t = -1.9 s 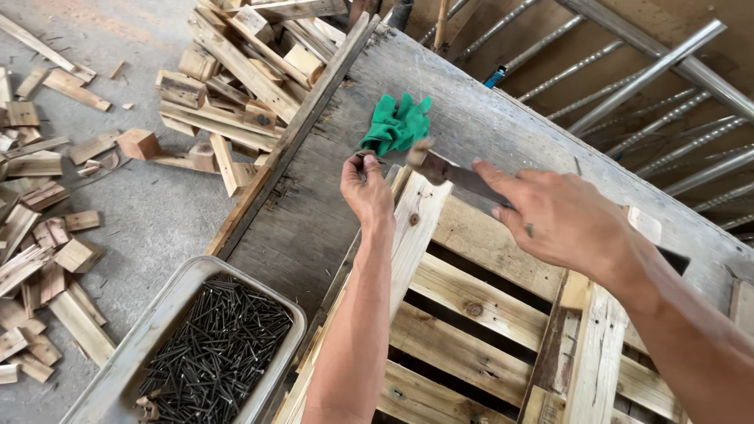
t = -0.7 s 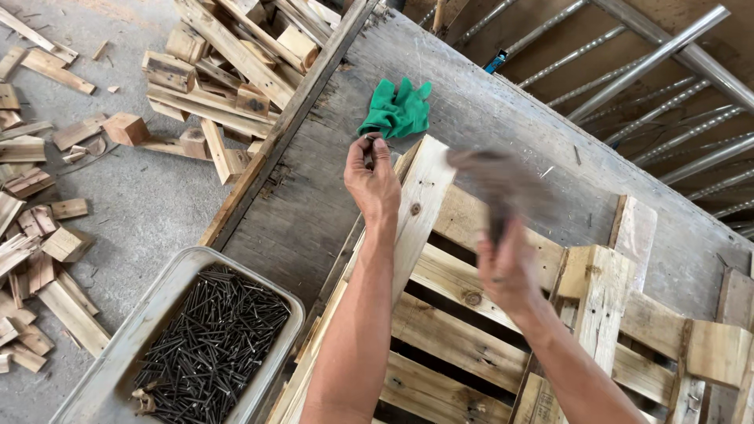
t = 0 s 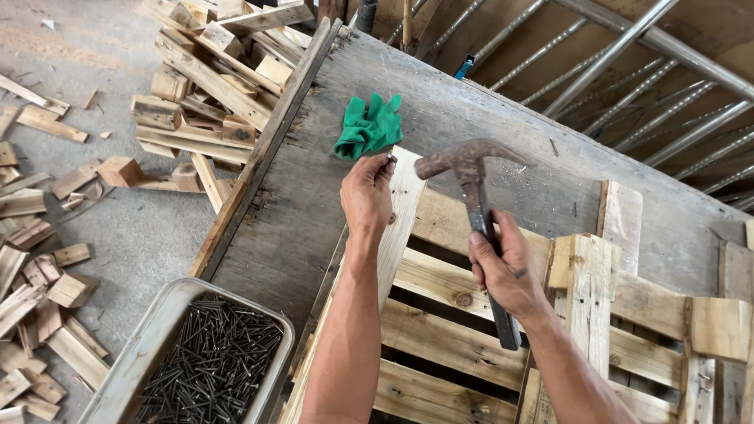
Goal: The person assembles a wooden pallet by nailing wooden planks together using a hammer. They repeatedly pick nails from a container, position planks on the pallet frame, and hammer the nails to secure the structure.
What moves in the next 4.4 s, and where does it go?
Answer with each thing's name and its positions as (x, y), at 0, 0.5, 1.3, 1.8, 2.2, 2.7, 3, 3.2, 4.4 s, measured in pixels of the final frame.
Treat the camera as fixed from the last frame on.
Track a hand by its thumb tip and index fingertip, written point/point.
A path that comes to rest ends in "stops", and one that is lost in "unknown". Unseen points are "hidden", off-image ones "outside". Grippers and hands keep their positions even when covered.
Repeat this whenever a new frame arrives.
claw hammer: (477, 210) (455, 181) (501, 151) (527, 146) (488, 150) (502, 142) (627, 123) (501, 149) (631, 91)
dark metal nail: (390, 158) (406, 172) (423, 145) stops
left hand: (394, 161)/(389, 154) (405, 168)/(402, 163) (444, 216)/(400, 185) (450, 217)/(411, 179) (455, 208)/(415, 173) (456, 198)/(416, 163) (459, 199)/(417, 164) (456, 197)/(416, 162) (458, 204)/(411, 158)
right hand: (472, 232)/(472, 211) (462, 208)/(467, 176) (499, 187)/(508, 156) (524, 180)/(532, 149) (498, 181)/(498, 149) (495, 171)/(505, 159) (562, 131)/(575, 114) (495, 177)/(506, 173) (619, 109)/(615, 111)

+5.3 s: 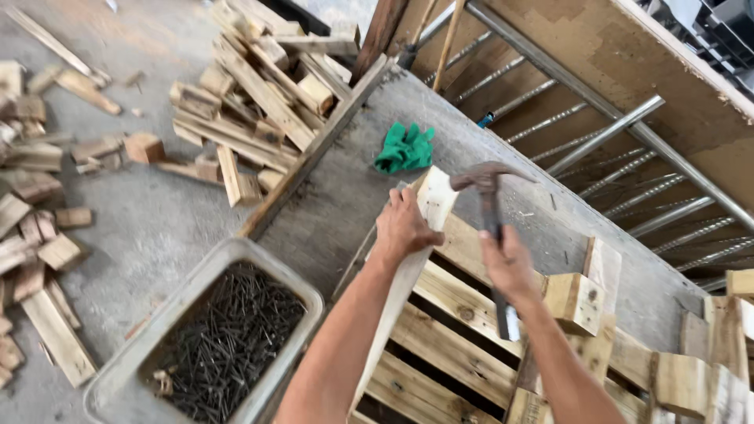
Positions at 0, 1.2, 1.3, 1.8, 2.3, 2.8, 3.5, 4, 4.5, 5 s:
claw hammer: (492, 220) (469, 265) (463, 268) (431, 330) (433, 341) (496, 292) (476, 242) (572, 280) (622, 326) (636, 325)
dark metal nail: hidden hidden hidden (393, 205) (418, 198) (425, 201) stops
left hand: (441, 240)/(409, 196) (395, 219)/(388, 200) (379, 209)/(373, 191) (390, 205)/(395, 200) (425, 195)/(423, 192) (428, 202)/(426, 198) (429, 204)/(427, 200) (398, 275)/(365, 224) (401, 276)/(368, 229) (400, 275)/(371, 231)
right hand: (481, 236)/(485, 242) (454, 282)/(466, 289) (447, 285)/(459, 292) (417, 343)/(419, 353) (418, 357)/(419, 362) (477, 307)/(479, 312) (462, 255)/(469, 258) (517, 264)/(520, 267) (511, 267)/(511, 256) (557, 271)/(558, 264)

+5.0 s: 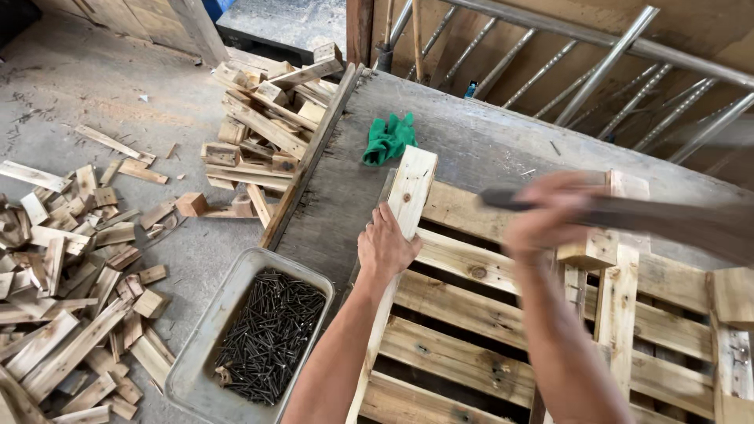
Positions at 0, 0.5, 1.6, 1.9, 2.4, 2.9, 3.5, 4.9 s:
claw hammer: (624, 213) (630, 206) (453, 196) (512, 156) (470, 291) (476, 359) (494, 356) (429, 306)
dark metal nail: hidden hidden hidden hidden hidden hidden (265, 314) (363, 276)
left hand: (416, 239)/(381, 207) (415, 237)/(381, 204) (415, 230)/(381, 197) (418, 230)/(384, 198) (335, 228)/(336, 222) (290, 308)/(283, 302) (274, 312)/(272, 308) (371, 277)/(351, 261)
right hand: (538, 186)/(541, 181) (579, 192)/(568, 193) (444, 198)/(461, 192) (486, 184)/(494, 183) (459, 302)/(465, 316) (461, 369)/(469, 381) (483, 367)/(486, 377) (431, 338)/(444, 336)

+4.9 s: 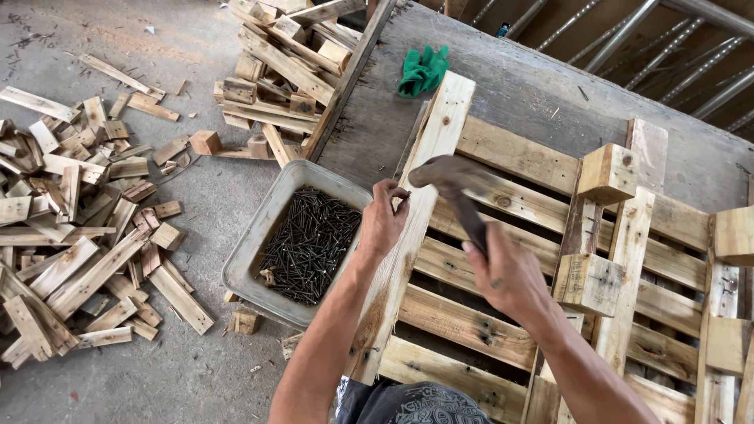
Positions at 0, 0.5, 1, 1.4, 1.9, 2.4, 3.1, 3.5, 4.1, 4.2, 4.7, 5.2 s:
claw hammer: (469, 219) (556, 198) (596, 268) (702, 279) (681, 263) (685, 265) (450, 223) (524, 212) (477, 274) (477, 280) (491, 265) (483, 228)
dark metal nail: hidden hidden hidden hidden hidden hidden hidden hidden (393, 181) (409, 175) (419, 183) (422, 184)
left hand: (406, 200)/(390, 183) (391, 232)/(374, 229) (384, 232)/(375, 232) (383, 231)/(375, 231) (386, 228)/(378, 233) (388, 227)/(378, 230) (386, 228)/(380, 237) (385, 229)/(371, 227) (398, 189)/(393, 168) (415, 178)/(414, 162) (422, 179)/(413, 154) (429, 186)/(405, 143)
right hand: (470, 247)/(480, 247) (505, 217)/(511, 216) (525, 236)/(524, 225) (600, 258)/(593, 246) (590, 261)/(594, 238) (592, 257)/(591, 243) (445, 232)/(457, 224) (483, 232)/(485, 232) (464, 289)/(466, 302) (466, 297)/(466, 307) (480, 290)/(480, 292) (475, 253)/(482, 251)

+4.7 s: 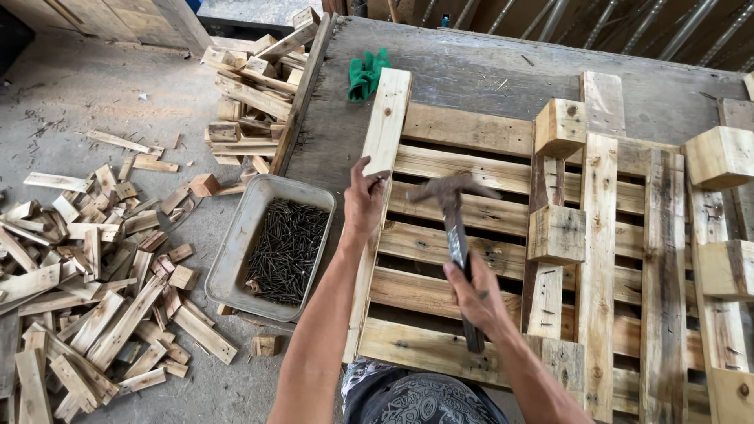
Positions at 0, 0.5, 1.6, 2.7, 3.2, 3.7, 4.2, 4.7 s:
claw hammer: (457, 241) (439, 208) (515, 179) (630, 197) (522, 175) (441, 224) (468, 303) (466, 306)
left hand: (379, 176)/(365, 155) (387, 181)/(355, 147) (390, 241)/(343, 204) (390, 241)/(345, 206) (392, 242)/(347, 205) (370, 226)/(342, 203) (318, 256)/(300, 244) (301, 250)/(302, 245)
right hand: (451, 267)/(453, 268) (436, 232)/(445, 230) (505, 206)/(504, 191) (587, 197)/(581, 192) (506, 205)/(499, 206) (434, 251)/(447, 263) (454, 321)/(458, 330) (451, 323)/(457, 331)

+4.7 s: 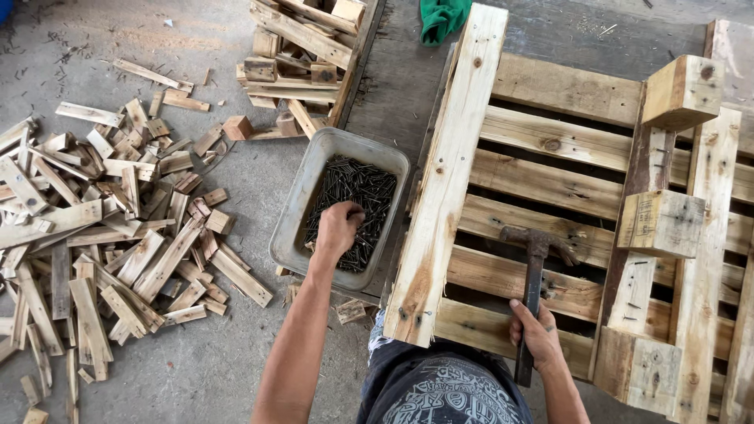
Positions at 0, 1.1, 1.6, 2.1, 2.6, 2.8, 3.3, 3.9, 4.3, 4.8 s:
claw hammer: (533, 286) (529, 286) (525, 283) (525, 288) (516, 286) (560, 297) outside outside outside outside
pale wooden plank: (703, 269) (703, 269) (703, 269) (703, 269) (703, 269) (703, 269) (703, 269) (665, 257) (654, 249) (682, 246)
handful of dark nails: (353, 216) (318, 208) (334, 191) (323, 189) (285, 194) (292, 197) (523, 277) hidden hidden hidden
left hand: (361, 214)/(360, 208) (307, 195)/(315, 189) (345, 190)/(328, 182) (334, 186)/(333, 182) (297, 186)/(295, 169) (284, 170)/(292, 159) (525, 272)/(533, 244) (679, 304)/(628, 289) (676, 301)/(611, 258) (692, 266)/(649, 267)
right hand: (514, 302)/(520, 310) (510, 301)/(514, 308) (506, 298)/(508, 304) (504, 301)/(507, 308) (483, 301)/(489, 299) (517, 319)/(520, 316) (732, 397)/(732, 392) outside (728, 367)/(736, 346) (682, 341)/(699, 309)

